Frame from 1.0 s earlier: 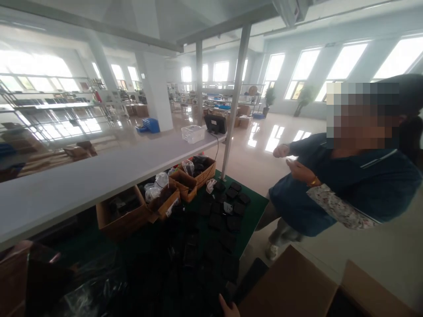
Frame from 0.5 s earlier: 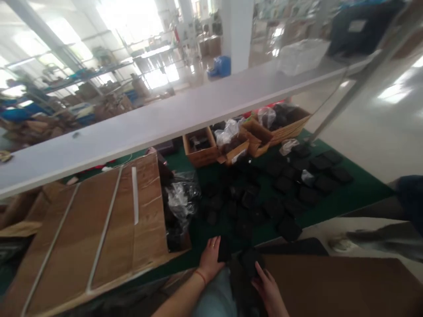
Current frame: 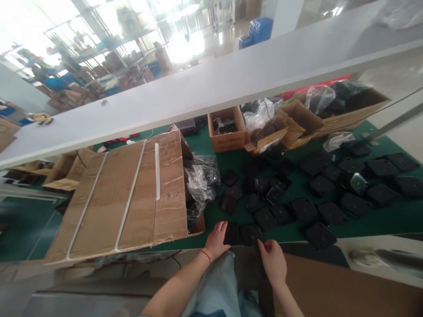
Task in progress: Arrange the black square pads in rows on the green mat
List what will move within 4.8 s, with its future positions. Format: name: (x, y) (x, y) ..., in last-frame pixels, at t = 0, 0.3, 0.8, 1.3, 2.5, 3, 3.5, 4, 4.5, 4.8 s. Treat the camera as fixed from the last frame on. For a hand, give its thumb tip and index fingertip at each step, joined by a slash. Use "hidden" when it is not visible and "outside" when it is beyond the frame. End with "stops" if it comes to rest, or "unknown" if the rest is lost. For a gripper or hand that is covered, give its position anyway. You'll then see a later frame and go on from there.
black square pad: (255, 241) (246, 233) (249, 234) (249, 234) (240, 230) stops
black square pad: (265, 218) (265, 218) (265, 218) (264, 218) (258, 230) (259, 227) stops
black square pad: (228, 203) (228, 203) (228, 203) (228, 203) (228, 203) (228, 203) (229, 201) (229, 194) (225, 206) (226, 208)
left hand: (229, 245)/(229, 222) (228, 246)/(228, 223) (231, 245)/(228, 220) (248, 248)/(244, 221) (238, 243)/(238, 219) (230, 247)/(227, 220) (236, 210)/(222, 194) (235, 199)/(220, 188) (229, 206)/(221, 204) (230, 212)/(223, 202)

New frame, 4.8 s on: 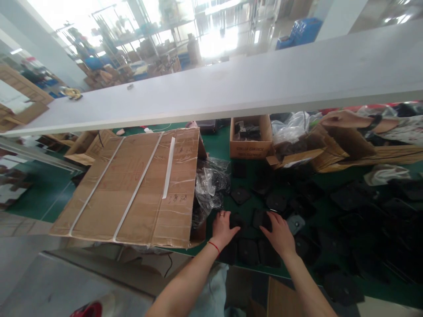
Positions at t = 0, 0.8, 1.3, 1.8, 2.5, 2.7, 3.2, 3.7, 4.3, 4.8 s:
black square pad: (261, 219) (258, 219) (256, 223) (260, 216) (246, 217) (246, 217) (246, 217) (249, 216) stops
black square pad: (241, 195) (241, 195) (241, 195) (241, 195) (241, 195) (240, 193) (267, 216) stops
black square pad: hidden hidden hidden hidden hidden hidden hidden (299, 223) (297, 216) (269, 217)
left hand: (237, 228)/(231, 215) (239, 227)/(241, 208) (237, 221)/(228, 203) (229, 223)/(224, 209) (237, 229)/(237, 208) (239, 230)/(243, 209) (238, 229)/(242, 204) (239, 226)/(243, 205) (237, 227)/(243, 211) (274, 230)/(274, 205)
right hand: (266, 226)/(266, 214) (269, 230)/(259, 209) (269, 225)/(260, 210) (257, 219)/(269, 216) (254, 209)/(257, 208) (242, 201)/(247, 188) (276, 224)/(270, 203) (282, 229)/(276, 212) (292, 216)/(308, 209) (270, 212)/(267, 215)

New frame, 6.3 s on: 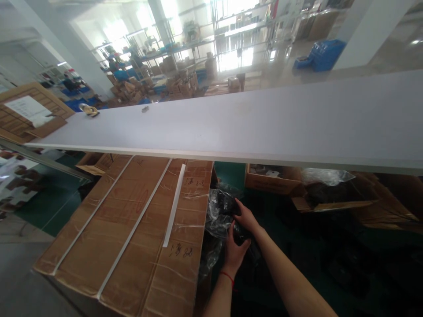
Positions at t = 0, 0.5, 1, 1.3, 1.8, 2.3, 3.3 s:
black square pad: (241, 234) (248, 279) (252, 264) (258, 276) (296, 243) (280, 249) (287, 245)
black square pad: (229, 207) (255, 234) (252, 238) stops
left hand: (247, 241)/(235, 224) (254, 285)/(251, 270) (255, 265)/(252, 254) (254, 268)/(253, 260) (220, 245)/(223, 257) (209, 235)/(210, 232) (252, 242)/(253, 226)
right hand: (237, 215)/(236, 200) (256, 238)/(260, 226) (265, 271)/(259, 256) (255, 280)/(249, 259) (291, 249)/(288, 234) (286, 256)/(282, 236) (282, 241)/(283, 235)

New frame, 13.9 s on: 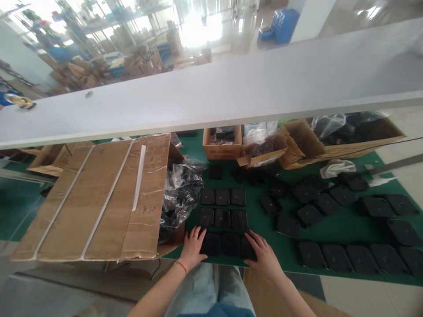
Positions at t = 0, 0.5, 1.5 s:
black square pad: (288, 225) (269, 229) (258, 214)
left hand: (203, 256)/(205, 230) (224, 237)/(225, 220) (256, 221)/(264, 207)
right hand: (253, 255)/(247, 234) (266, 232)/(268, 219) (302, 213)/(312, 200)

